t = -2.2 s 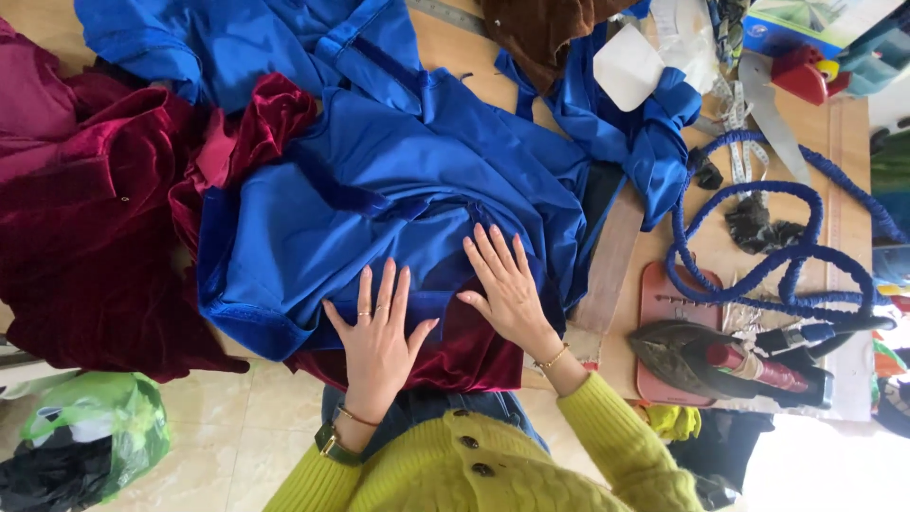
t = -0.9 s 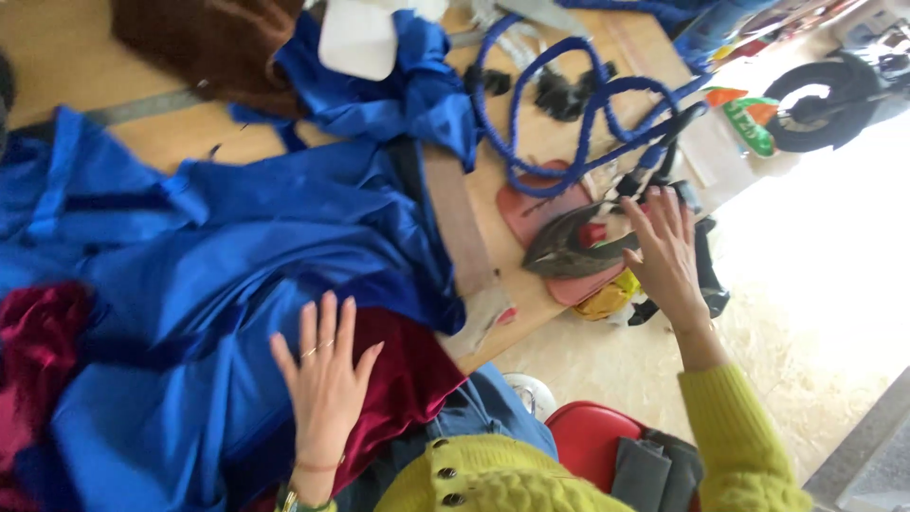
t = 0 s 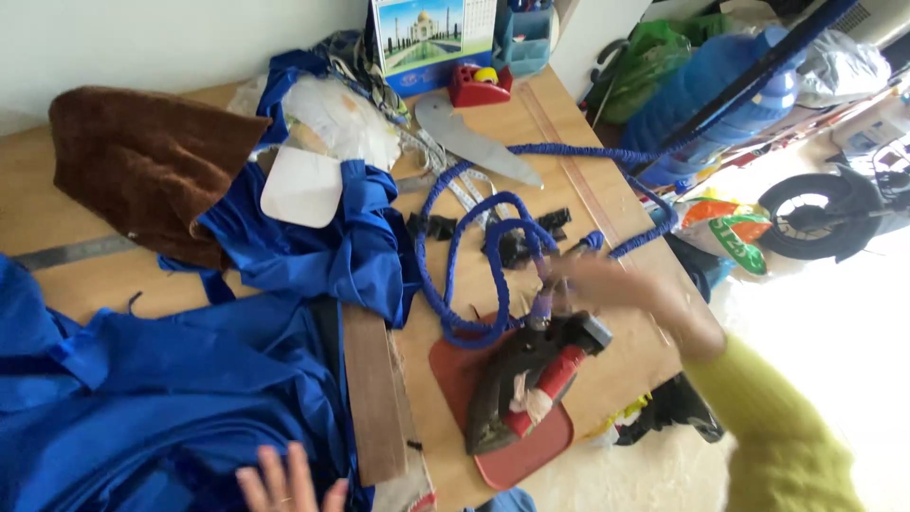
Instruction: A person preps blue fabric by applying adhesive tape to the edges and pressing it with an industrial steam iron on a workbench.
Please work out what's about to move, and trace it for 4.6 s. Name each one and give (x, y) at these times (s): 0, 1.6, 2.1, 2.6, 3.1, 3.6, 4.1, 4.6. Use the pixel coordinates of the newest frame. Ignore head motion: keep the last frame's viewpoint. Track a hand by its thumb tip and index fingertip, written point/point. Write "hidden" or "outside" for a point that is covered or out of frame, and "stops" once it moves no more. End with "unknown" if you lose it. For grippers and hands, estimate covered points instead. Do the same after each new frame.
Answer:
roll of white adhesive tape: hidden hidden (572, 14) (501, 13) (599, 72) (341, 378) outside outside
right hand: (554, 303)/(532, 275) (553, 37)/(568, 27) (584, 19)/(589, 34) outside/(523, 20) (641, 37)/(619, 46) (335, 407)/(334, 361) (224, 407)/(198, 388) (136, 458)/(130, 433)

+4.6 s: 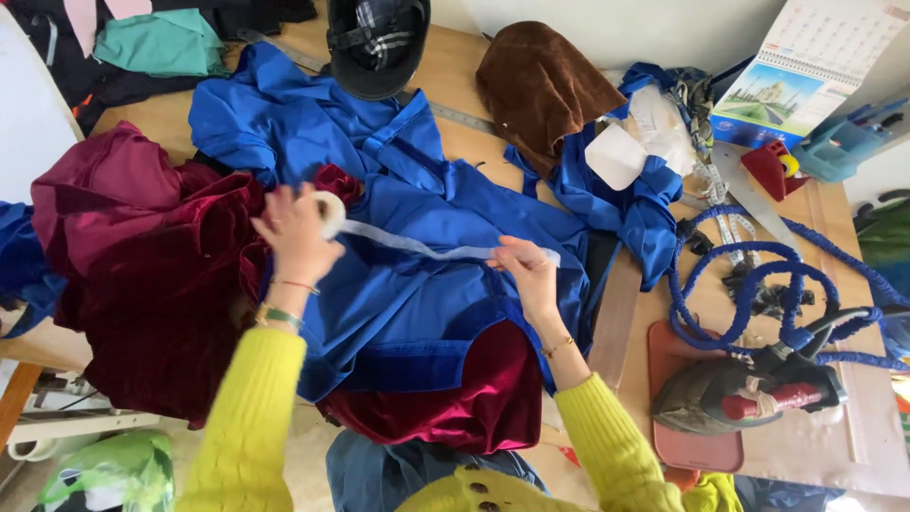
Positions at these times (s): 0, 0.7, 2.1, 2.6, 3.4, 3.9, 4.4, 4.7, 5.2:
small piece of translucent tape: hidden hidden (506, 299) (434, 346) hidden hidden hidden hidden hidden
left hand: (334, 245)/(306, 184) (476, 272)/(473, 278) (446, 356)/(438, 357) (437, 357)/(448, 371) (439, 356)/(441, 360) (435, 355)/(424, 335) (435, 354)/(424, 350) (444, 363)/(436, 361) (445, 369)/(444, 376)
right hand: (498, 252)/(501, 236) (487, 264)/(484, 270) (523, 307)/(511, 299) (444, 335)/(445, 338) (451, 341)/(444, 339) (459, 320)/(449, 315) (454, 352)/(442, 337) (449, 348)/(448, 345) (438, 348)/(442, 344)

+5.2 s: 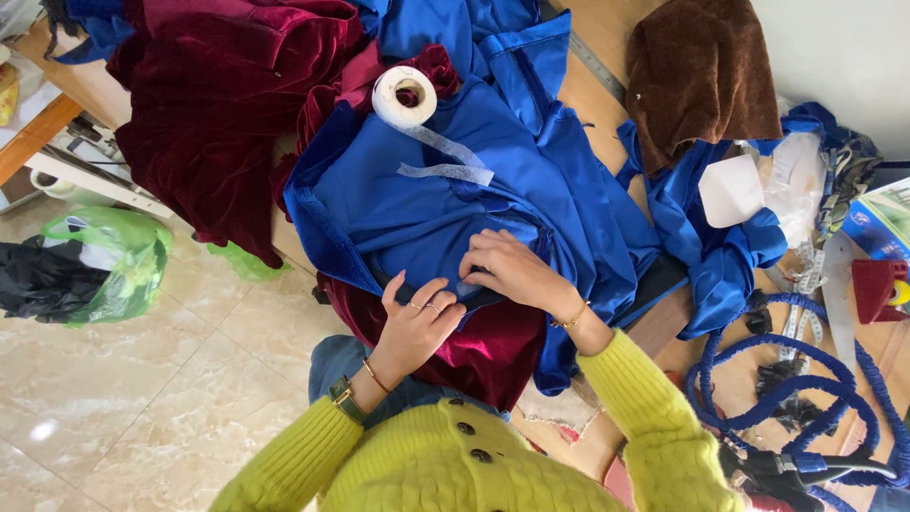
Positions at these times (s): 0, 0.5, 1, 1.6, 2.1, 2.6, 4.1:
left hand: (463, 305)/(458, 312) (461, 296)/(460, 279) (462, 287)/(456, 270) (496, 300)/(484, 275) (502, 314)/(491, 275) (504, 324)/(498, 279) (373, 297)/(371, 277)
right hand: (465, 282)/(471, 280) (476, 255)/(467, 251) (531, 273)/(523, 257) (520, 291)/(517, 285) (522, 292)/(520, 290) (521, 293)/(519, 288) (449, 339)/(459, 281)

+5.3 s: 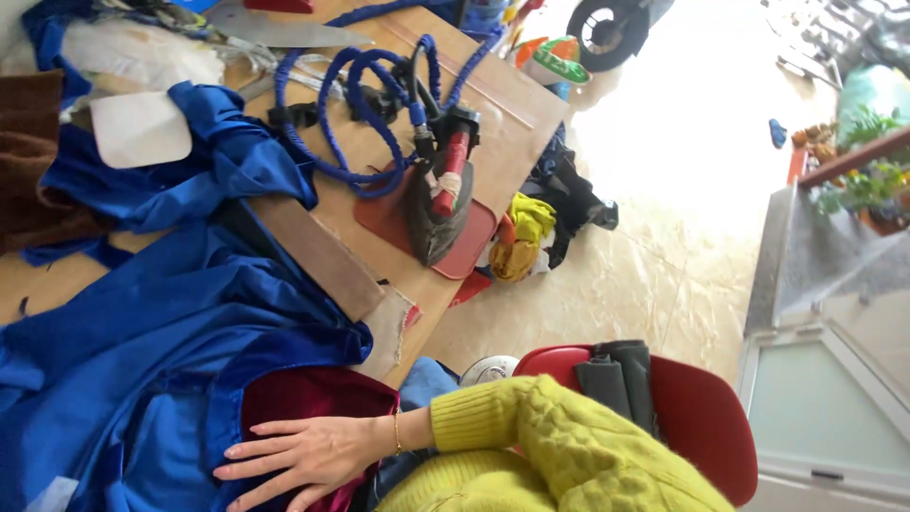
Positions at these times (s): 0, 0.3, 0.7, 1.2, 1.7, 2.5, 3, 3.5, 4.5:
steam iron with red handle and blue hose: (444, 188) (444, 188) (444, 188) (439, 193) (447, 188) (199, 469) (185, 465) (219, 405) (185, 461)
right hand: outside/(235, 505) (264, 501)/(215, 467) (366, 331)/(323, 284) (457, 178)/(429, 163) (455, 195)/(437, 180) (234, 504)/(196, 458) (216, 502)/(183, 448) (253, 434)/(207, 399) (203, 492)/(168, 447)

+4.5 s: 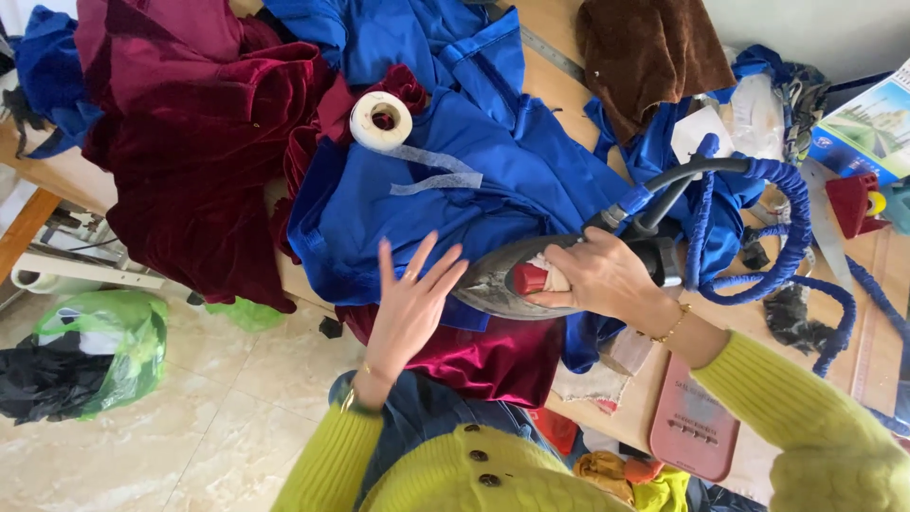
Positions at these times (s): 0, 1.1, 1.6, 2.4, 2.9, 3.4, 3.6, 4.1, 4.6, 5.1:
steam iron with red handle and blue hose: (547, 279) (547, 297) (564, 287) (618, 299) (635, 316) (820, 410) (843, 421) (834, 428) stops
wooden pressing block: (628, 350) (628, 350) (628, 350) (628, 350) (628, 350) (628, 350) (628, 350) (628, 350) (663, 312) (590, 304)
left hand: (441, 282)/(465, 263) (421, 263)/(436, 254) (420, 279)/(438, 264) (429, 315)/(441, 303) (454, 327)/(454, 299) (523, 346)/(512, 295) (527, 340)/(512, 288) (520, 341)/(501, 288) (501, 341)/(483, 287) (469, 330)/(442, 280)
right hand: (527, 297)/(558, 265) (522, 320)/(554, 285) (522, 307)/(556, 272) (534, 317)/(569, 284) (543, 331)/(575, 294) (721, 413)/(725, 416) (775, 417)/(766, 420) (770, 377)/(785, 362) (651, 291)/(689, 278) (593, 350)/(588, 309)

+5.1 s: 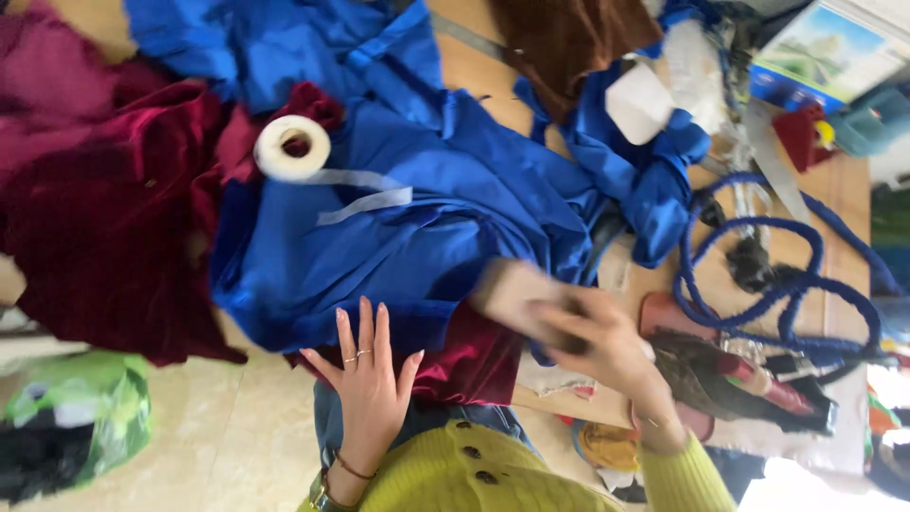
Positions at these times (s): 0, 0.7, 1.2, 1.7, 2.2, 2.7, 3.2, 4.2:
blue garment with velvet trim: (398, 235) (398, 235) (398, 235) (398, 235) (398, 235) (405, 224) (401, 201) (400, 218)
wooden pressing block: (537, 306) (437, 288) (440, 259) (649, 199) (661, 217) stops
left hand: (421, 352)/(383, 307) (370, 371)/(315, 348) (415, 366)/(374, 333) (426, 363)/(429, 342) (417, 349)/(421, 339) (401, 265)/(406, 263) (384, 208)/(386, 210) (413, 251)/(414, 258)
right hand: (550, 349)/(536, 310) (428, 321)/(390, 317) (456, 282)/(437, 243) (628, 183)/(654, 148) (546, 280)/(550, 247) (582, 258)/(565, 252) (547, 163)/(532, 157) (449, 262)/(441, 262)

